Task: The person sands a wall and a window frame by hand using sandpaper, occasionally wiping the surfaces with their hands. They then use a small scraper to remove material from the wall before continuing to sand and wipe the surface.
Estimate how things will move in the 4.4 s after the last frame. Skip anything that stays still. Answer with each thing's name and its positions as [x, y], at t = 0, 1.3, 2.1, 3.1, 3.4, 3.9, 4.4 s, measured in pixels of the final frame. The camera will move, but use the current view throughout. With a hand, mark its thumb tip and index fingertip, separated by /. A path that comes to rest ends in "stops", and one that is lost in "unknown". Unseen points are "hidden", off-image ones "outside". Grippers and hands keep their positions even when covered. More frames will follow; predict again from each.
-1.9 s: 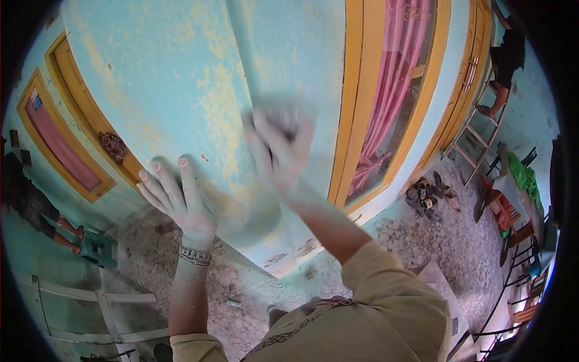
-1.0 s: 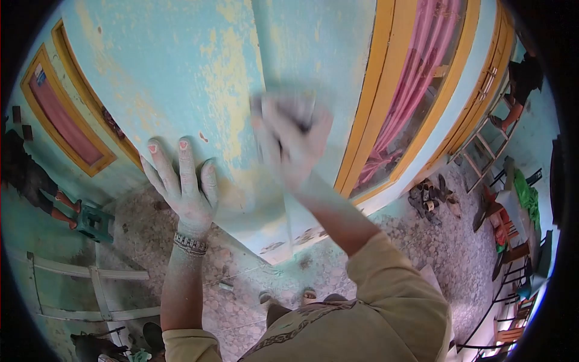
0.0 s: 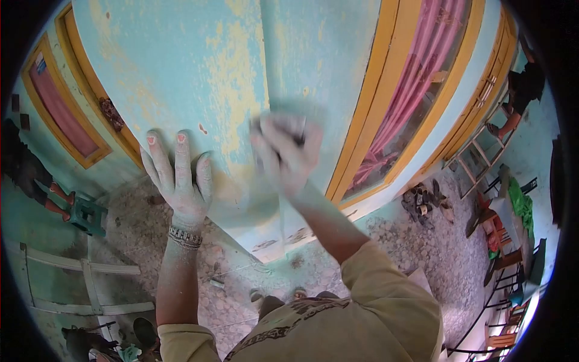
folded gray sandpaper: [280, 136] [285, 156] [283, 178] [357, 245] [356, 248] [334, 245] [320, 220]
left hand: [202, 156]/[178, 132] [199, 156]/[177, 133] [199, 156]/[176, 133] [249, 182]/[227, 161] [276, 207]/[273, 187] [262, 170]/[243, 137] [258, 173]/[241, 139]
right hand: [262, 122]/[263, 114] [268, 144]/[270, 136] [266, 179]/[271, 171] [364, 234]/[358, 229] [365, 236]/[358, 231] [338, 234]/[333, 229] [320, 215]/[321, 202]

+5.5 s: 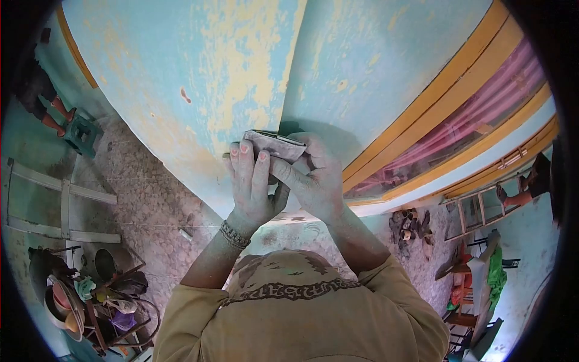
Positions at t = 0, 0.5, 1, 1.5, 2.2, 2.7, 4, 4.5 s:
folded gray sandpaper: [274, 152] [277, 180] [269, 157] [268, 149] outside [264, 75] hidden hidden
left hand: [282, 174]/[255, 153] [267, 204]/[245, 173] [270, 201]/[247, 171] [288, 206]/[276, 151] [331, 51]/outside [301, 85]/[226, 38] unknown
right hand: [272, 163]/[285, 143] [299, 192]/[308, 165] [270, 184]/[281, 175] [271, 175]/[274, 164] [361, 150]/[386, 133] [353, 156]/[379, 136] [375, 151]/[388, 132] [380, 151]/[385, 136]

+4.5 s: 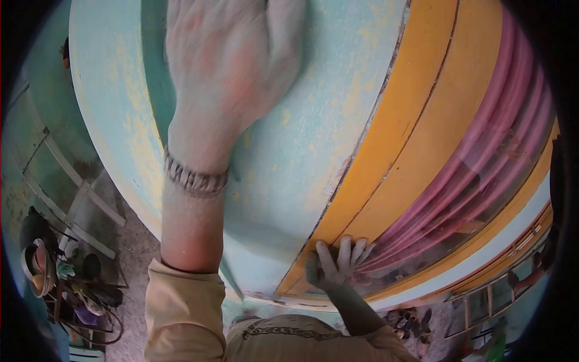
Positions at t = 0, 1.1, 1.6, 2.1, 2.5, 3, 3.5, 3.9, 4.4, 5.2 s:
folded gray sandpaper: hidden [180, 87] [221, 195] [229, 223] [238, 225] [234, 215] [233, 196] [228, 167] [255, 163] [235, 229]
left hand: [284, 5]/outside [293, 81]/[237, 7] [279, 215]/[230, 175] [277, 237]/[241, 201] [277, 239]/[258, 206] [274, 235]/[255, 201] [273, 224]/[249, 189] [275, 200]/[255, 157] [305, 197]/[286, 152] [271, 240]/[248, 210]
right hand: [315, 256]/[318, 242] [316, 258]/[320, 243] [320, 257]/[319, 244] [298, 256]/[307, 235] [290, 239]/[298, 220] [293, 244]/[299, 226] [294, 246]/[296, 227] [294, 247]/[297, 226] [298, 256]/[306, 229] [296, 249]/[304, 228]

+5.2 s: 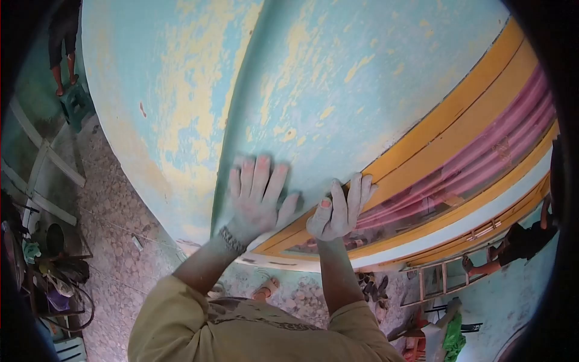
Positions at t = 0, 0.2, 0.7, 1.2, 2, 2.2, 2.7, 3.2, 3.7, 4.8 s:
folded gray sandpaper: [256, 178] [264, 132] [252, 186] [252, 187] [253, 185] [252, 185] [252, 186] [255, 177] hidden [255, 180]
left hand: [294, 191]/[279, 155] [308, 170]/[295, 125] [263, 200]/[262, 180] [262, 197]/[267, 182] [269, 199]/[263, 179] [271, 196]/[262, 177] [273, 194]/[264, 177] [272, 192]/[269, 170] unknown

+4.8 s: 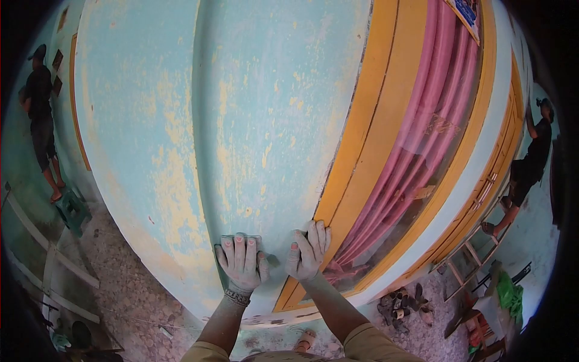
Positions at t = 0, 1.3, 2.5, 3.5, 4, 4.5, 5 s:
folded gray sandpaper: [242, 248] [243, 251] outside [309, 169] [300, 155] [313, 142] [311, 139]
left hand: [259, 257]/[249, 239] [257, 271]/[238, 245] [290, 260]/[273, 229] [174, 265]/[160, 241] [177, 264]/[160, 239] [172, 263]/[159, 241] [172, 263]/[157, 239]
right hand: [295, 246]/[296, 232] [276, 262]/[278, 249] [338, 358]/[339, 357] [304, 168]/[313, 185] [275, 166]/[299, 165] [282, 154]/[295, 158] [276, 139]/[307, 139]

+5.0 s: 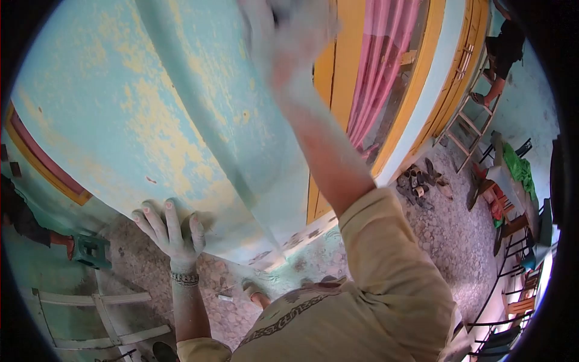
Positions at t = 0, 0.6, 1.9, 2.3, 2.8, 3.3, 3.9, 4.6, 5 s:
folded gray sandpaper: [280, 14] [289, 124] [277, 43] [281, 137] [274, 155] [271, 144] [222, 60] hidden [288, 149]
left hand: [193, 218]/[166, 200] [212, 207]/[178, 195] [229, 201]/[199, 187] [229, 202]/[203, 188] [227, 206]/[207, 190] [231, 205]/[210, 189] [210, 177]/[188, 143] unknown
right hand: [243, 27]/[277, 16] [269, 116]/[273, 113] [243, 48]/[279, 31] [259, 137]/[271, 128] [258, 144]/[270, 146] [250, 131]/[261, 121] [195, 52]/[216, 35] unknown

